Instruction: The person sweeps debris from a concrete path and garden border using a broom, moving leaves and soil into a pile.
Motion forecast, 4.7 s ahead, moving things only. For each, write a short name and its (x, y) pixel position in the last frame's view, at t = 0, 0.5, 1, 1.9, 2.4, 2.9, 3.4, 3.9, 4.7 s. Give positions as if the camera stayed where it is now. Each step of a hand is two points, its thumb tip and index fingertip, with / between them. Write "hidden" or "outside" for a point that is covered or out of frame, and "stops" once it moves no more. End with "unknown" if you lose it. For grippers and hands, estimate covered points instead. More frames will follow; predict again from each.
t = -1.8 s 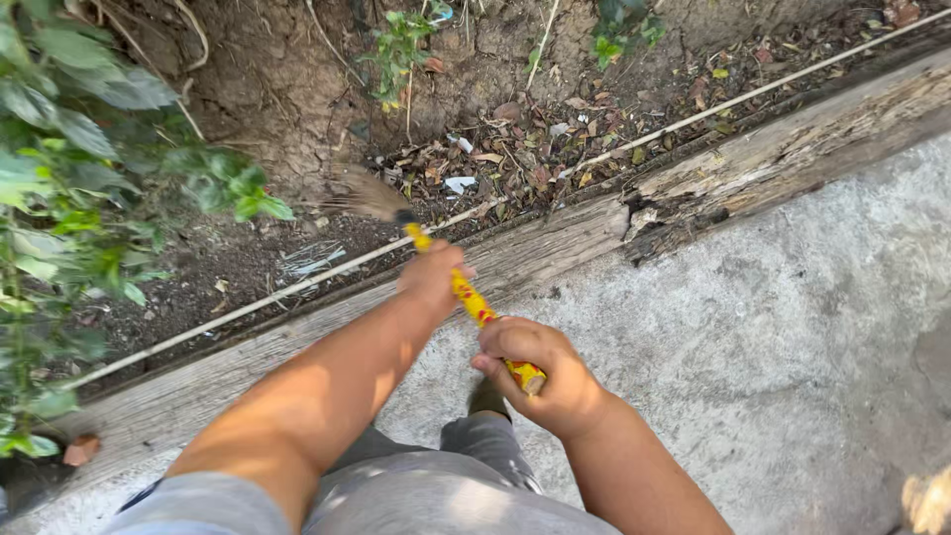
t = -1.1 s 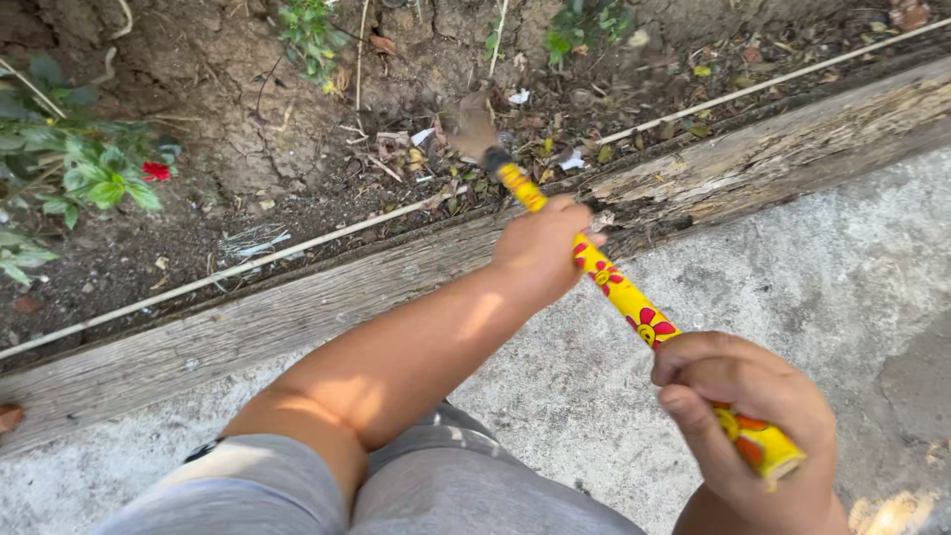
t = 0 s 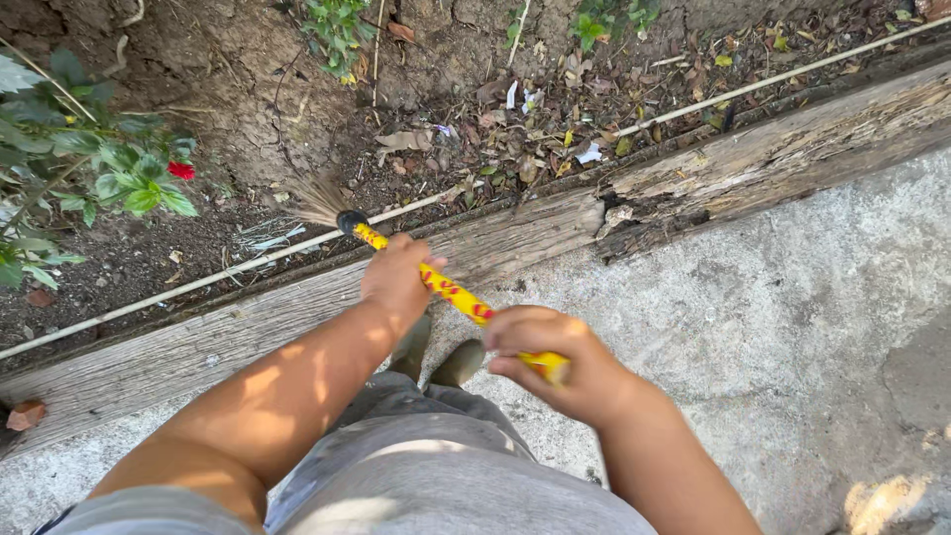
broom with yellow flowered handle: (435, 281) (531, 269) (441, 278) (539, 288) (496, 282) (571, 248) (554, 264) (551, 271) (588, 252)
left hand: (446, 265)/(437, 264) (546, 252)/(526, 257) (436, 243)/(430, 241) (556, 275)/(542, 277) (515, 265)/(491, 275) (594, 229)/(576, 225) (559, 249)/(545, 251) (559, 266)/(540, 269) (599, 241)/(585, 240)
right hand: (489, 370)/(500, 359) (574, 424)/(599, 423) (457, 350)/(468, 345) (530, 382)/(554, 376) (582, 363)/(589, 364) (560, 406)/(584, 408) (548, 346)/(569, 344) (577, 343)/(593, 343) (576, 349)/(597, 344)

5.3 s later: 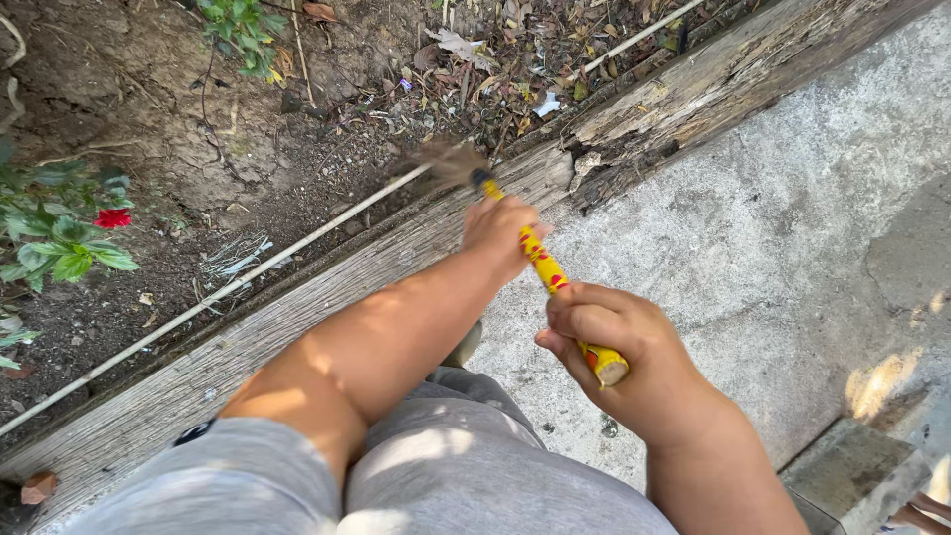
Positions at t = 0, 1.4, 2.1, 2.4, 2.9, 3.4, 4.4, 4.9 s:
broom with yellow flowered handle: (533, 247) (558, 167) (587, 140) (578, 82) (674, 94) (598, 150) (619, 138) (777, 65)
left hand: (551, 229)/(531, 235) (580, 148)/(554, 157) (588, 124)/(563, 137) (569, 72)/(548, 81) (660, 87)/(623, 112) (576, 160)/(561, 164) (595, 123)/(580, 130) (745, 64)/(714, 83)
right hand: (539, 341)/(557, 339) (591, 291)/(615, 280) (687, 241)/(711, 234) (686, 163)/(701, 161) outside/(936, 120) (753, 142)/(755, 148) (711, 179)/(722, 170) outside

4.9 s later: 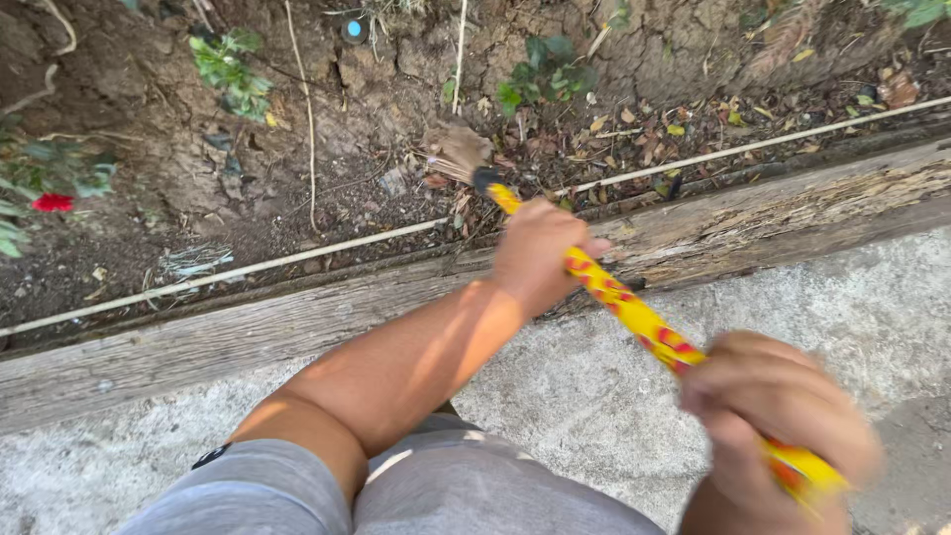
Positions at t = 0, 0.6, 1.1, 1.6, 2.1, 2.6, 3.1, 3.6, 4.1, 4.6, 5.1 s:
broom with yellow flowered handle: (582, 269) (636, 271) (556, 294) (541, 315) (596, 318) (618, 311) (613, 297) (578, 281) (518, 298) (478, 329) (379, 314)
left hand: (601, 250)/(572, 259) (657, 263)/(632, 257) (561, 282)/(542, 287) (557, 300)/(531, 313) (607, 302)/(572, 316) (626, 294)/(594, 304) (615, 277)/(586, 287) (584, 258)/(562, 267) (538, 274)/(524, 282) (511, 313)/(485, 322) (416, 302)/(406, 304)
right hand: (704, 400)/(707, 400) (653, 420)/(693, 419) (564, 377)/(587, 378) (609, 392)/(623, 393) (755, 412)/(755, 412) (789, 447)/(803, 445) (722, 441)/(749, 431) (629, 402)/(651, 396) (518, 398)/(534, 388) (470, 444)/(482, 434) (411, 399)/(415, 388)

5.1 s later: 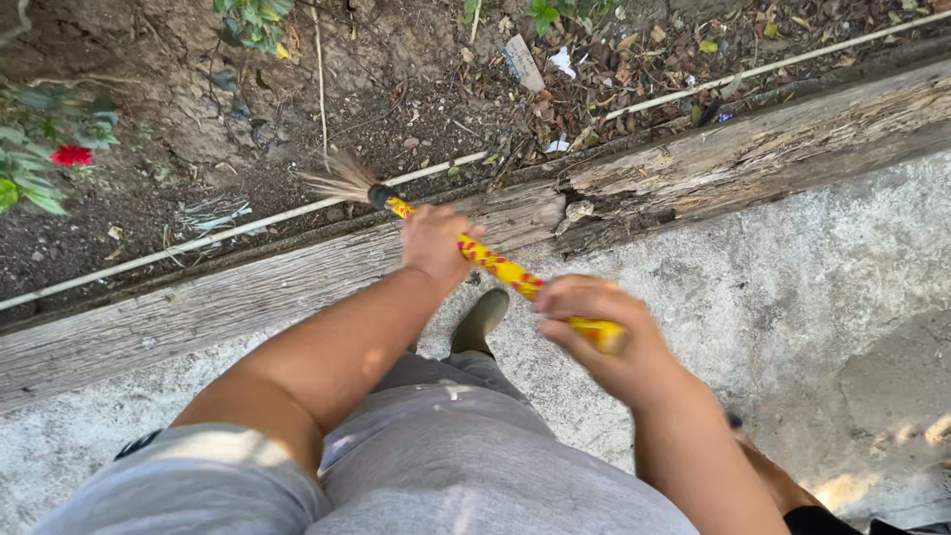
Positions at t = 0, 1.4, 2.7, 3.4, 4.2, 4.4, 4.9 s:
broom with yellow flowered handle: (474, 251) (566, 252) (686, 320) (865, 465) (937, 384) outside outside
left hand: (493, 239)/(483, 242) (588, 230)/(562, 238) (669, 285)/(635, 274) (806, 408)/(789, 399) (849, 338)/(831, 321) (893, 284)/(875, 265) outside
right hand: (542, 332)/(548, 320) (597, 372)/(609, 371) outside outside outside outside outside

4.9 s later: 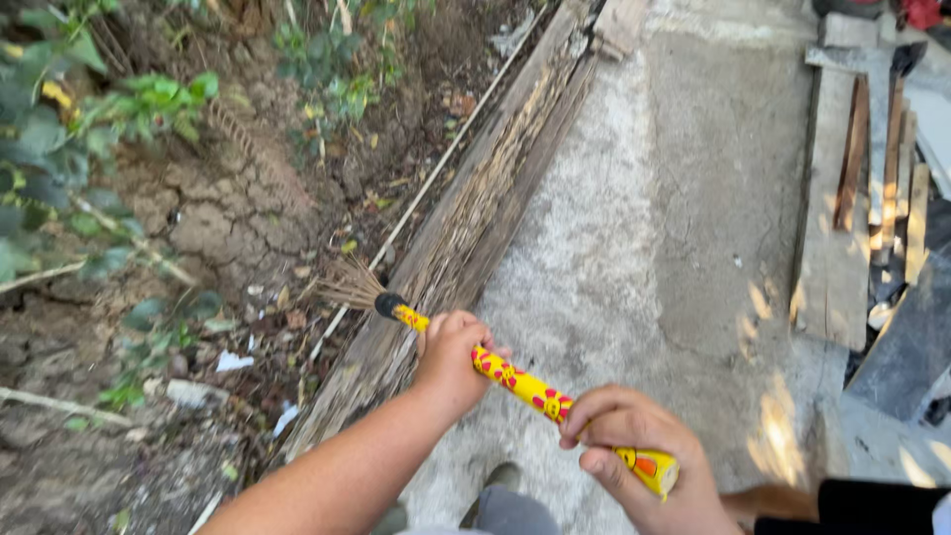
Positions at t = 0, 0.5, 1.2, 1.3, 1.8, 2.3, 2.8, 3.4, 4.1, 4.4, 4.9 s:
broom with yellow flowered handle: (489, 364) (622, 199) (644, 63) (649, 41) outside outside outside outside outside outside outside
left hand: (505, 354)/(484, 351) (617, 212)/(602, 208) (639, 94)/(622, 84) (642, 75)/(627, 65) (684, 20)/(677, 9) outside outside outside outside outside outside
right hand: (583, 461)/(588, 449) (737, 247)/(732, 238) (734, 82)/(735, 81) (734, 52)/(736, 49) outside outside outside outside outside outside outside

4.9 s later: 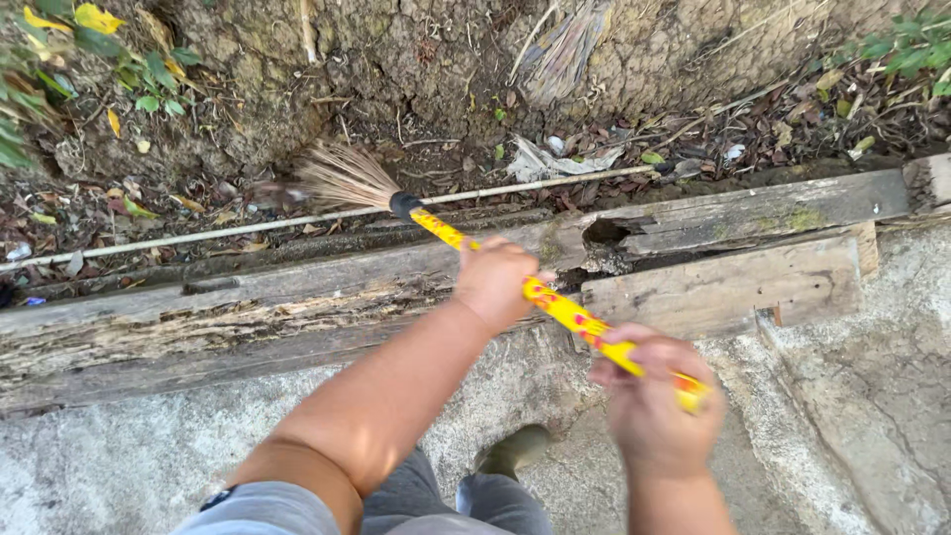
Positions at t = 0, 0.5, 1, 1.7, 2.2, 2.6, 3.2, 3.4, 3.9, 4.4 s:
broom with yellow flowered handle: (538, 293) (483, 292) (443, 276) (455, 293) (494, 300) (522, 307) (485, 322) (494, 349) (415, 393) (326, 371)
left hand: (539, 293)/(525, 288) (494, 293)/(483, 291) (454, 268)/(437, 271) (472, 280)/(451, 288) (517, 292)/(490, 296) (544, 299)/(522, 298) (498, 315)/(480, 315) (501, 331)/(482, 332) (437, 372)/(415, 372) (353, 348)/(338, 348)
right hand: (651, 357)/(642, 355) (579, 327)/(564, 328) (499, 316)/(494, 315) (543, 349)/(539, 345) (564, 348)/(556, 349) (547, 357)/(544, 365) (518, 368)/(515, 370) (611, 410)/(588, 411) (500, 460)/(483, 460) (316, 436)/(313, 437)

